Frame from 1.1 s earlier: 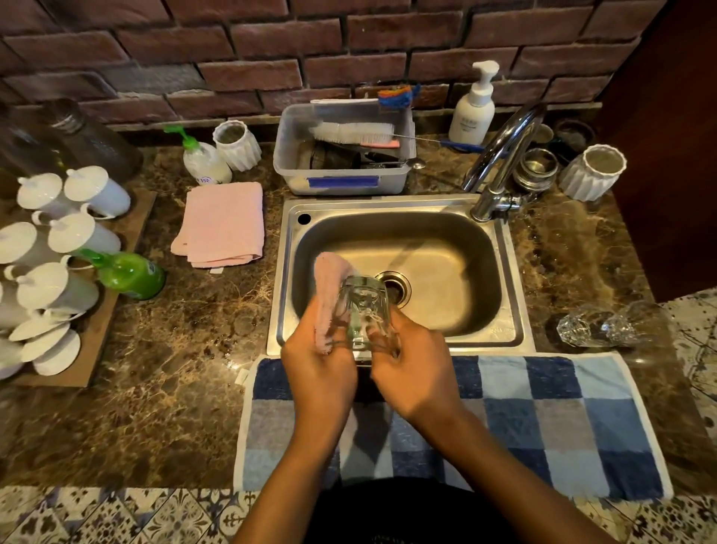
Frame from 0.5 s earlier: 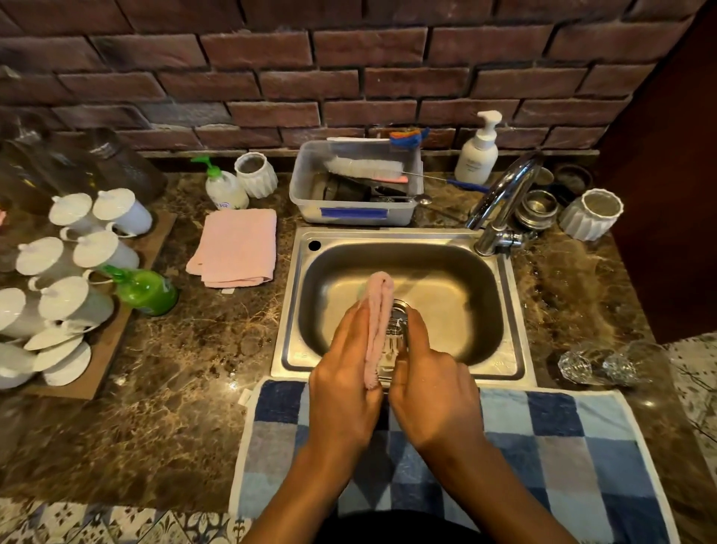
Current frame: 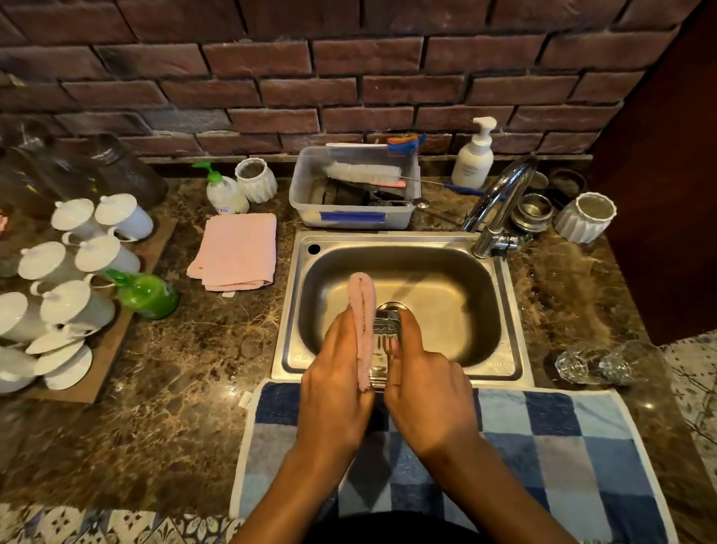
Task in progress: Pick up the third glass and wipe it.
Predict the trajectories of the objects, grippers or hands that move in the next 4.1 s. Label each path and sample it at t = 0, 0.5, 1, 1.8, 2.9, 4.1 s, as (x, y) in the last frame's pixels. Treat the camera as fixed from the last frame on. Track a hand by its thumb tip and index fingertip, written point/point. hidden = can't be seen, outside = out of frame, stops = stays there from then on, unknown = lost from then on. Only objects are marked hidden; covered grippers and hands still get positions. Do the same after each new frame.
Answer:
clear drinking glass: (383, 348) (385, 355) (410, 364) (611, 308) (592, 323) hidden
pink and green folded cloth: (363, 328) (363, 336) (381, 344) (492, 398) (432, 437) (231, 393)
left hand: (357, 360)/(354, 299) (354, 378)/(355, 309) (394, 366)/(398, 334) (485, 402)/(503, 382) (413, 411)/(420, 418) (224, 406)/(227, 399)
right hand: (387, 353)/(393, 306) (392, 368)/(396, 334) (426, 378)/(432, 327) (630, 309)/(630, 325) (601, 319)/(604, 322) (390, 419)/(397, 383)

